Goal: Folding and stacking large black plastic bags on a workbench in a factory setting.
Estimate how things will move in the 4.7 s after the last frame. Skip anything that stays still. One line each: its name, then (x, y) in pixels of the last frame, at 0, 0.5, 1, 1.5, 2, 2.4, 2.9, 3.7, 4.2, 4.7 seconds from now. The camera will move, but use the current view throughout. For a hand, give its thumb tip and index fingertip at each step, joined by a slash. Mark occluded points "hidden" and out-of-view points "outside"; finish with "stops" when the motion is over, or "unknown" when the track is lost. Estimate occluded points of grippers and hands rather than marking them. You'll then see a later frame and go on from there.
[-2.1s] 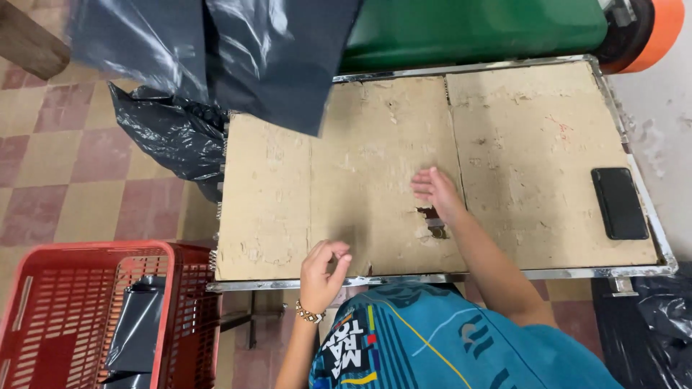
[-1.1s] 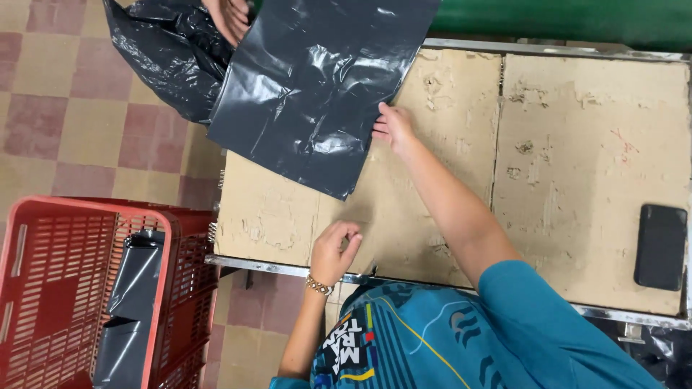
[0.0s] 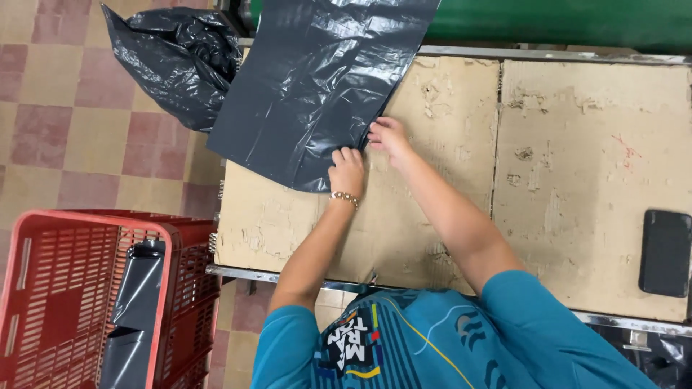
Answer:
black plastic bag: (330, 65) (356, 61) (391, 88) (389, 102) (401, 90) (412, 55) (412, 44) (408, 36) (399, 60) (399, 60)
left hand: (354, 157)/(353, 158) (371, 169)/(370, 160) (306, 187)/(281, 178) (307, 194)/(296, 191) (325, 183)/(308, 175) (431, 44)/(410, 15) outside outside (422, 227)/(421, 206) (361, 308)/(358, 286)
right hand: (369, 123)/(376, 120) (362, 134)/(375, 141) (427, 174)/(436, 171) (447, 200)/(449, 198) (470, 207)/(477, 207) (477, 183)/(488, 174) (483, 179)/(489, 173) (481, 178)/(485, 174) (488, 186)/(487, 185) (485, 214)/(480, 210)

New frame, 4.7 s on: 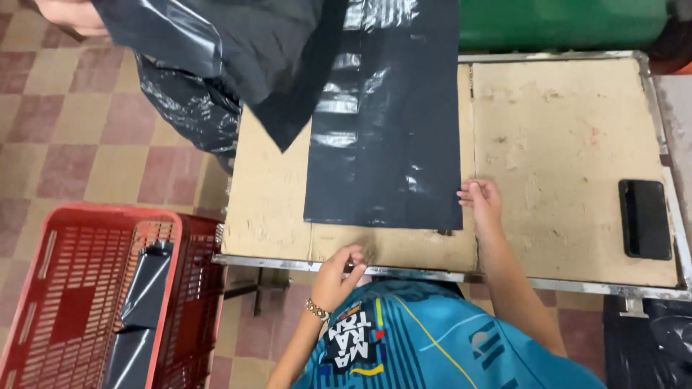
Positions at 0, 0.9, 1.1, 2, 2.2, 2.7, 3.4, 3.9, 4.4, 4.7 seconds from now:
black plastic bag: (243, 38) (379, 126) (379, 124) (379, 135) (380, 133) (386, 86) (384, 75) stops
left hand: (365, 266)/(361, 248) (361, 263)/(357, 251) (335, 239)/(333, 234) (311, 222)/(305, 208) (312, 222)/(307, 210) (309, 218)/(307, 209) (311, 213)/(308, 207) stops
right hand: (474, 184)/(470, 182) (472, 178)/(449, 180) (436, 171)/(442, 171) (445, 184)/(458, 174) (451, 199)/(466, 184) (455, 206)/(469, 190) (440, 205)/(449, 186) stops

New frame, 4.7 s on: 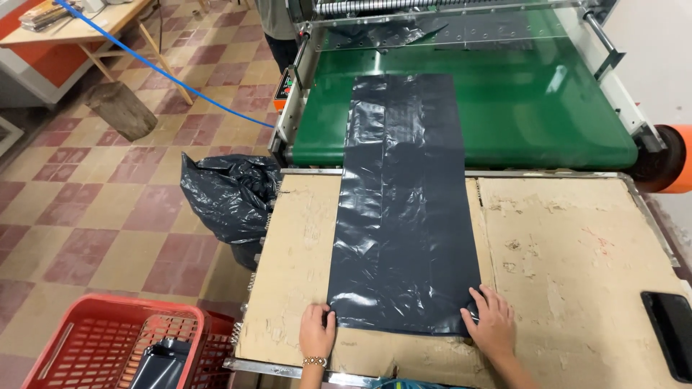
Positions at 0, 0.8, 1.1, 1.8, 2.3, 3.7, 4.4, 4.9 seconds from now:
black plastic bag: hidden hidden hidden (324, 51) (324, 51) (324, 51) (397, 227) (396, 232)
left hand: (331, 312)/(329, 310) (330, 307)/(327, 307) (321, 263)/(319, 260) (379, 297)/(379, 295) (394, 341)/(395, 339) (375, 350)/(372, 347) (352, 328)/(348, 328) (323, 298)/(316, 300)
right hand: (464, 310)/(471, 290) (464, 310)/(471, 291) (463, 311)/(471, 292) (465, 311)/(474, 293) (465, 310)/(473, 291) (466, 285)/(456, 279) (467, 286)/(466, 283) (460, 301)/(470, 285)

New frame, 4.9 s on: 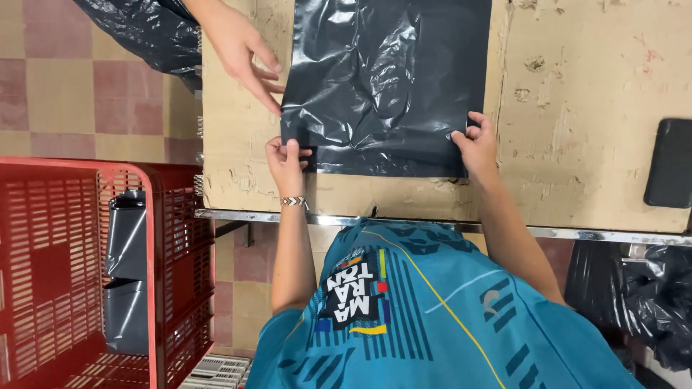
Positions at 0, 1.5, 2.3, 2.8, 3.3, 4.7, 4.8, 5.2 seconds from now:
black plastic bag: (389, 43) outside outside outside outside hidden hidden hidden
left hand: (292, 140)/(284, 141) (298, 147)/(291, 144) (316, 159)/(312, 154) (328, 168)/(324, 162) (336, 181)/(333, 173) (354, 144)/(354, 146) (343, 145)/(344, 146) (345, 174)/(335, 147)
right hand: (456, 134)/(470, 114) (466, 134)/(471, 123) (485, 128)/(484, 120) (496, 122)/(488, 120) (497, 113)/(477, 111) (473, 158)/(489, 135) (472, 160)/(487, 137) (464, 152)/(489, 130)

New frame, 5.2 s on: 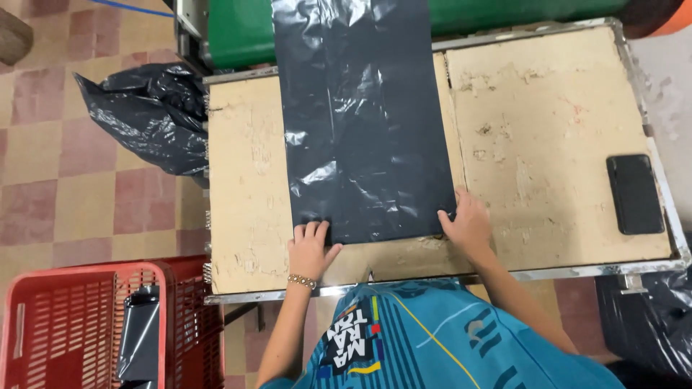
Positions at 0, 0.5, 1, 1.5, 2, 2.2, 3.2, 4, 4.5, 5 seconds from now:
black plastic bag: (362, 92) (356, 78) (357, 78) (357, 78) (359, 76) (358, 77) (354, 93) (398, 179) stops
black plastic bag: hidden hidden hidden hidden hidden hidden hidden (288, 117) (340, 127) (342, 119)
left hand: (339, 247)/(327, 225) (309, 214)/(288, 202) (294, 206)/(287, 207) (301, 206)/(290, 204) (314, 199)/(297, 198) (314, 201)/(294, 198) (335, 244)/(323, 232) (347, 260)/(340, 243) (353, 251)/(342, 239) (359, 192)/(363, 198)
right hand: (441, 213)/(458, 191) (429, 193)/(441, 170) (431, 192)/(442, 170) (430, 192)/(441, 171) (430, 191)/(445, 161) (429, 192)/(447, 163) (429, 173)/(444, 154) (371, 144)/(355, 152) (415, 139)/(394, 141) (407, 150)/(392, 152)

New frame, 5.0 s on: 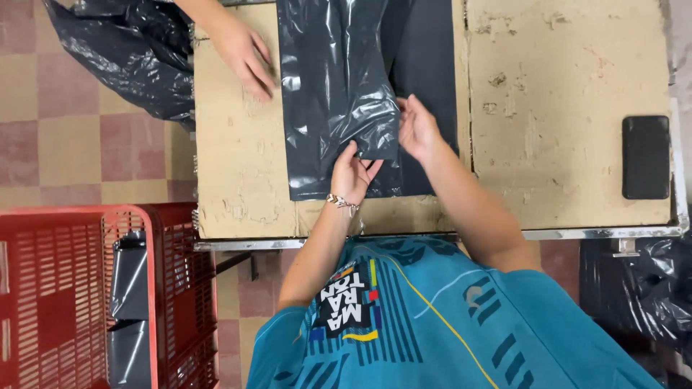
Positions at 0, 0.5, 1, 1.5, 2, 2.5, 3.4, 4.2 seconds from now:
black plastic bag: (341, 54) (346, 28) (355, 48) (365, 62) (364, 61) (364, 37) (361, 17) (360, 12)
left hand: (356, 138)/(359, 146) (330, 123)/(365, 130) (290, 149)/(316, 149) (289, 155)/(283, 161) (289, 170)/(279, 173) (292, 180)/(285, 180) (330, 134)/(308, 109) (320, 165)/(301, 142)
right hand: (410, 96)/(394, 98) (379, 77)/(354, 80) (411, 84)/(406, 81) (429, 129)/(441, 111) (440, 131)/(456, 110) (436, 133)/(454, 110) (409, 131)/(422, 98) (422, 139)/(435, 108)

